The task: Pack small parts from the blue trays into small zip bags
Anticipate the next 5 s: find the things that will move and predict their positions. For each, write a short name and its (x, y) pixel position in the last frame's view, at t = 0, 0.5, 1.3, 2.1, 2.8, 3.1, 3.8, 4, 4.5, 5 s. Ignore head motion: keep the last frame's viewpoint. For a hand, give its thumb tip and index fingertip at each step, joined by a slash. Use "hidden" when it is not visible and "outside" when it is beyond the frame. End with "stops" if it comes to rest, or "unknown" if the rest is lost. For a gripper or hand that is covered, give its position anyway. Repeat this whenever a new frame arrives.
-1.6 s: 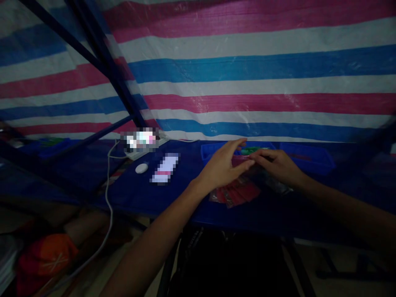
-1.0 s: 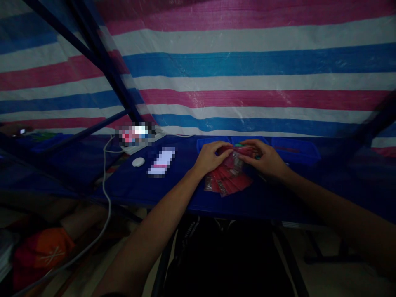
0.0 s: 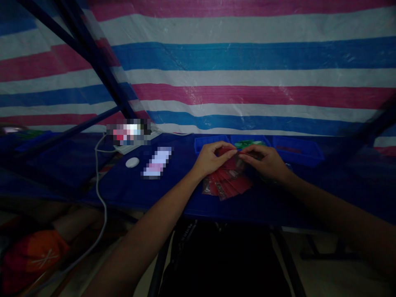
pink zip bag with metal parts: (234, 154) (240, 148) (236, 149) (204, 131) (239, 145) (296, 120) (291, 136) (289, 136) (289, 140) (289, 142)
left hand: (236, 152)/(236, 150) (235, 151)/(234, 140) (233, 153)/(233, 141) (202, 133)/(199, 128) (230, 149)/(231, 140) (219, 148)/(223, 144) (206, 143)/(208, 142) (206, 141)/(207, 141) (211, 143)/(213, 143) (219, 149)/(224, 148)
right hand: (242, 158)/(241, 155) (247, 149)/(252, 147) (244, 152)/(247, 139) (249, 145)/(248, 141) (250, 144)/(249, 140) (291, 118)/(291, 114) (299, 134)/(294, 134) (298, 137)/(292, 135) (283, 148)/(282, 141) (274, 156)/(271, 151)

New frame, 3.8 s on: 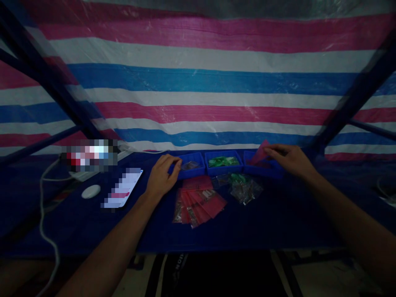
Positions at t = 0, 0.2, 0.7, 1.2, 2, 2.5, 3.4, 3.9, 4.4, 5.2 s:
pink zip bag with metal parts: (260, 153) (258, 154) (259, 158) (259, 160) (260, 164) stops
pink zip bag with metal parts: (213, 203) (213, 203) (213, 203) (213, 203) (213, 202) (208, 193) (206, 189) (205, 187) (210, 179) (216, 168)
left hand: (182, 164)/(184, 163) (181, 163)/(183, 161) (187, 164)/(189, 164) (195, 170)/(200, 168) (203, 174)/(206, 173) (204, 175)/(207, 174) unknown
right hand: (267, 151)/(264, 150) (266, 154)/(262, 152) (256, 164)/(255, 157) (249, 172)/(247, 167) (214, 224)/(200, 199) (220, 205)/(210, 202) (223, 194)/(215, 193) (224, 189)/(215, 189) (223, 174)/(218, 177) (223, 171)/(224, 166)

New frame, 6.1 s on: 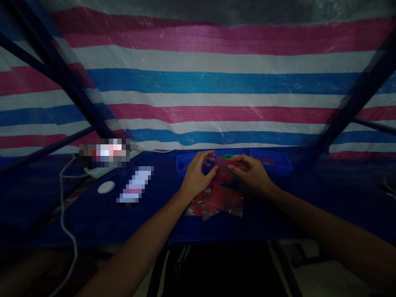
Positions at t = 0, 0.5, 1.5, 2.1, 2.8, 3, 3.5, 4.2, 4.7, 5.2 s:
pink zip bag with metal parts: (223, 168) (219, 174) (226, 167) (227, 165) (222, 169) (221, 169) (225, 169) (224, 167) (226, 165) (253, 143)
left hand: (217, 166)/(215, 153) (227, 180)/(224, 169) (218, 170)/(215, 155) (228, 182)/(225, 166) (219, 173)/(219, 170) (220, 173)/(220, 169) (227, 181)/(223, 169) (221, 173)/(219, 169) (218, 169)/(216, 159) (211, 171)/(214, 170)
right hand: (230, 168)/(230, 162) (227, 175)/(225, 168) (231, 167)/(231, 164) (229, 169)/(230, 166) (228, 169)/(230, 156) (227, 172)/(227, 160) (226, 174)/(227, 168) (227, 173)/(226, 167) (231, 167)/(232, 163) (254, 146)/(256, 144)

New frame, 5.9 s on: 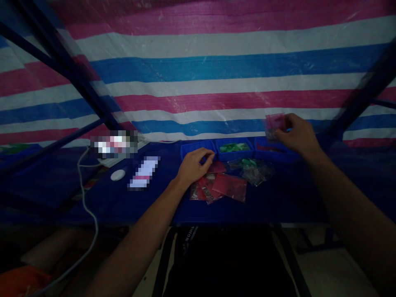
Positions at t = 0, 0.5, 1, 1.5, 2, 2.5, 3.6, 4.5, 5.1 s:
pink zip bag with metal parts: (276, 126) (264, 145) (263, 145) (269, 147) (269, 147) (269, 147) (269, 147) (269, 147) hidden
pink zip bag with metal parts: (217, 168) (217, 168) (217, 168) (224, 172) (224, 170) (224, 162) (222, 158) (224, 159) (269, 135)
left hand: (213, 156)/(215, 155) (213, 159)/(217, 157) (215, 159)/(218, 158) (216, 160)/(220, 159) (221, 164)/(223, 159) (220, 159)/(223, 156) (218, 155)/(217, 148) (224, 164)/(223, 150) (216, 156)/(215, 139)
right hand: (277, 130)/(279, 124) (259, 148)/(261, 148) (251, 145)/(253, 147) (226, 180)/(221, 171) (229, 168)/(225, 169) (228, 162)/(226, 154) (229, 157)/(229, 154) (229, 159)/(228, 148) (276, 127)/(275, 115)

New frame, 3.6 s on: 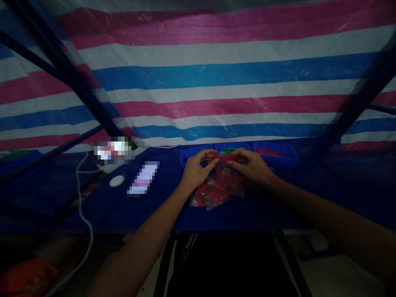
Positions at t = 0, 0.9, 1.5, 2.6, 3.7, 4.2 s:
pink zip bag with metal parts: (222, 163) (224, 165) (269, 140) (266, 151) hidden hidden
left hand: (219, 160)/(217, 153) (224, 170)/(224, 155) (216, 161)/(215, 145) (217, 163)/(218, 149) (219, 165)/(222, 160) (223, 169)/(226, 164)
right hand: (229, 163)/(229, 159) (230, 165)/(228, 154) (275, 132)/(274, 120) (268, 150)/(272, 149) (250, 165)/(249, 160) (247, 167)/(242, 160)

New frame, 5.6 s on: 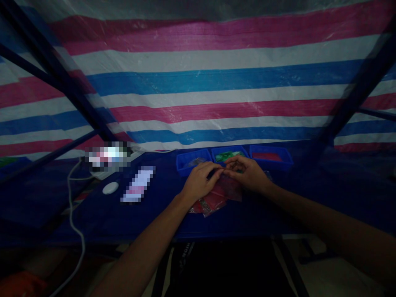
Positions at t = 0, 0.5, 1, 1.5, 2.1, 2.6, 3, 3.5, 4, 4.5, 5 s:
small clear zip bag: (228, 167) (224, 167) (223, 168) (223, 168) (223, 167) (224, 167) (220, 166) (217, 164) (200, 158) (200, 162) hidden
left hand: (222, 172)/(224, 170) (221, 171)/(224, 167) (221, 171)/(222, 170) (221, 171)/(222, 171) (221, 168)/(223, 167) (225, 174)/(226, 163) (218, 168)/(220, 161) (218, 168)/(218, 158) (200, 161)/(202, 156) (204, 163)/(204, 163) (213, 169)/(216, 166)
right hand: (225, 174)/(225, 164) (226, 172)/(225, 166) (225, 172)/(226, 168) (225, 172)/(225, 168) (226, 170)/(227, 165) (227, 167)/(228, 163) (229, 168)/(223, 166) (229, 168)/(223, 167) (232, 167)/(226, 166) (233, 179)/(231, 171) (241, 187)/(234, 177)

